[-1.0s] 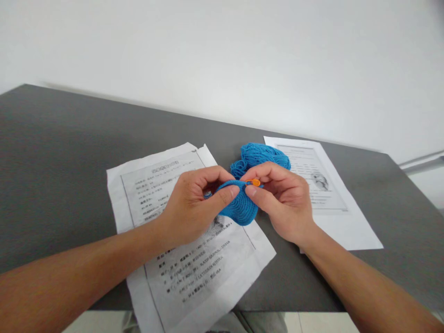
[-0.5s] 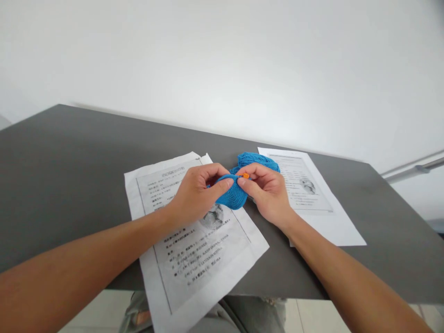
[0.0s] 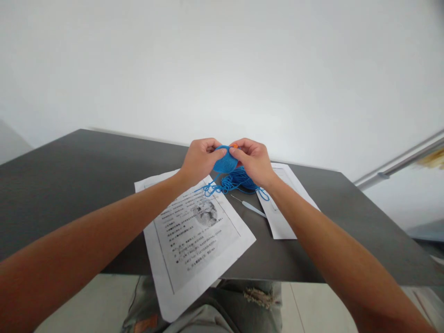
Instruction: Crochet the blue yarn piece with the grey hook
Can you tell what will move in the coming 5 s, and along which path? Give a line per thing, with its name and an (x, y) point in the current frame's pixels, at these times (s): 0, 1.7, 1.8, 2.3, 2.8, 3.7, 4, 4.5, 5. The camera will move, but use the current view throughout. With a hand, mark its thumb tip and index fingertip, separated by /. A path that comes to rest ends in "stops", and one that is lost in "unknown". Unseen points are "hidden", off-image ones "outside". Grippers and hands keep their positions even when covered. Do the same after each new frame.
blue crocheted piece with orange stitch marker: (225, 160) hidden (232, 178) (237, 178) (234, 181) stops
right hand: (227, 150)/(229, 151) (225, 170)/(231, 144) (230, 161)/(234, 150) (236, 166)/(236, 166) (237, 168)/(238, 167) (239, 170)/(240, 170) stops

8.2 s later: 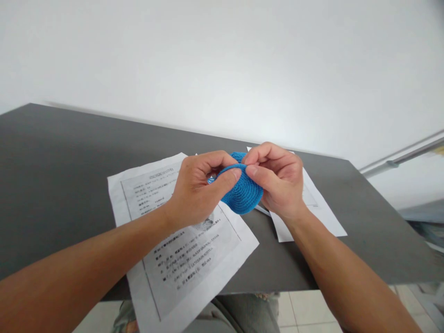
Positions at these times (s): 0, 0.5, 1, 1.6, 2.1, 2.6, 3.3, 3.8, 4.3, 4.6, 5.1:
left hand: (239, 172)/(237, 184) (242, 175)/(238, 188) (242, 175)/(238, 188) (242, 175)/(241, 185) (241, 172)/(239, 185) (240, 174)/(239, 191) stops

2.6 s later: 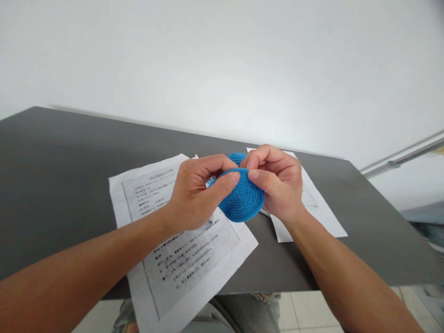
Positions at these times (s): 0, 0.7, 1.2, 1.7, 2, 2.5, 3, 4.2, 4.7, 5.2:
blue crocheted piece with orange stitch marker: (241, 195) (241, 195) (241, 195) (242, 197) (242, 196) (242, 198) (242, 198) (242, 206) (239, 200) (239, 200)

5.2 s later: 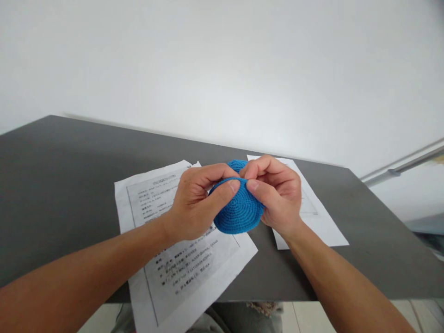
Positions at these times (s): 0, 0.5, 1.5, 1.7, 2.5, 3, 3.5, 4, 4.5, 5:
blue crocheted piece with orange stitch marker: (238, 206) (238, 209) (236, 203) (236, 202) (246, 222) (235, 217) (234, 217) (236, 213) (242, 206) (241, 202)
left hand: (240, 182)/(239, 200) (239, 183)/(237, 202) (242, 181)/(236, 197) (242, 180)/(234, 196) (253, 191)/(239, 214) (240, 189)/(233, 212) (239, 190)/(233, 210) (236, 188)/(234, 208) (245, 184)/(238, 201) (247, 182)/(237, 197)
right hand: (241, 183)/(248, 183) (241, 186)/(249, 186) (240, 179)/(245, 182) (239, 178)/(243, 181) (247, 190)/(256, 193) (237, 194)/(247, 194) (237, 193)/(246, 192) (242, 188)/(250, 191) (248, 182)/(252, 184) (247, 180)/(251, 183)

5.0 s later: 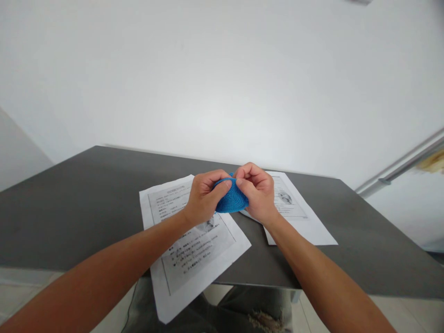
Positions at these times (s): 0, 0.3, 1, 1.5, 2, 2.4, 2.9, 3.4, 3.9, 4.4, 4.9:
blue crocheted piece with orange stitch marker: (231, 196) (235, 199) (235, 179) (228, 195) (228, 197) (228, 199) stops
left hand: (233, 181)/(229, 193) (237, 183)/(231, 196) (237, 166)/(232, 177) (227, 179)/(226, 193) (229, 182)/(227, 196) (229, 183)/(226, 198) stops
right hand: (235, 181)/(238, 183) (238, 181)/(243, 184) (237, 165)/(241, 168) (230, 180)/(235, 182) (232, 183)/(235, 182) stops

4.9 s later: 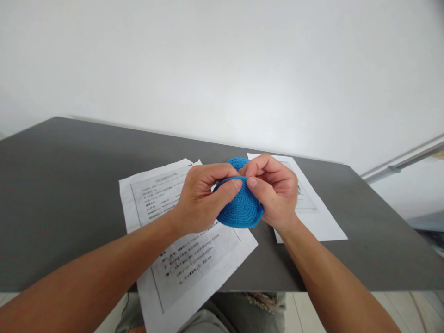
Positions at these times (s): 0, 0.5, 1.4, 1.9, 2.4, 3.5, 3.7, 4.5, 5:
left hand: (241, 182)/(232, 201) (240, 181)/(232, 200) (239, 176)/(233, 196) (239, 178)/(238, 192) (239, 179)/(238, 196) (242, 179)/(238, 193) (242, 179)/(238, 195) (243, 181)/(236, 197) (242, 182)/(236, 200)

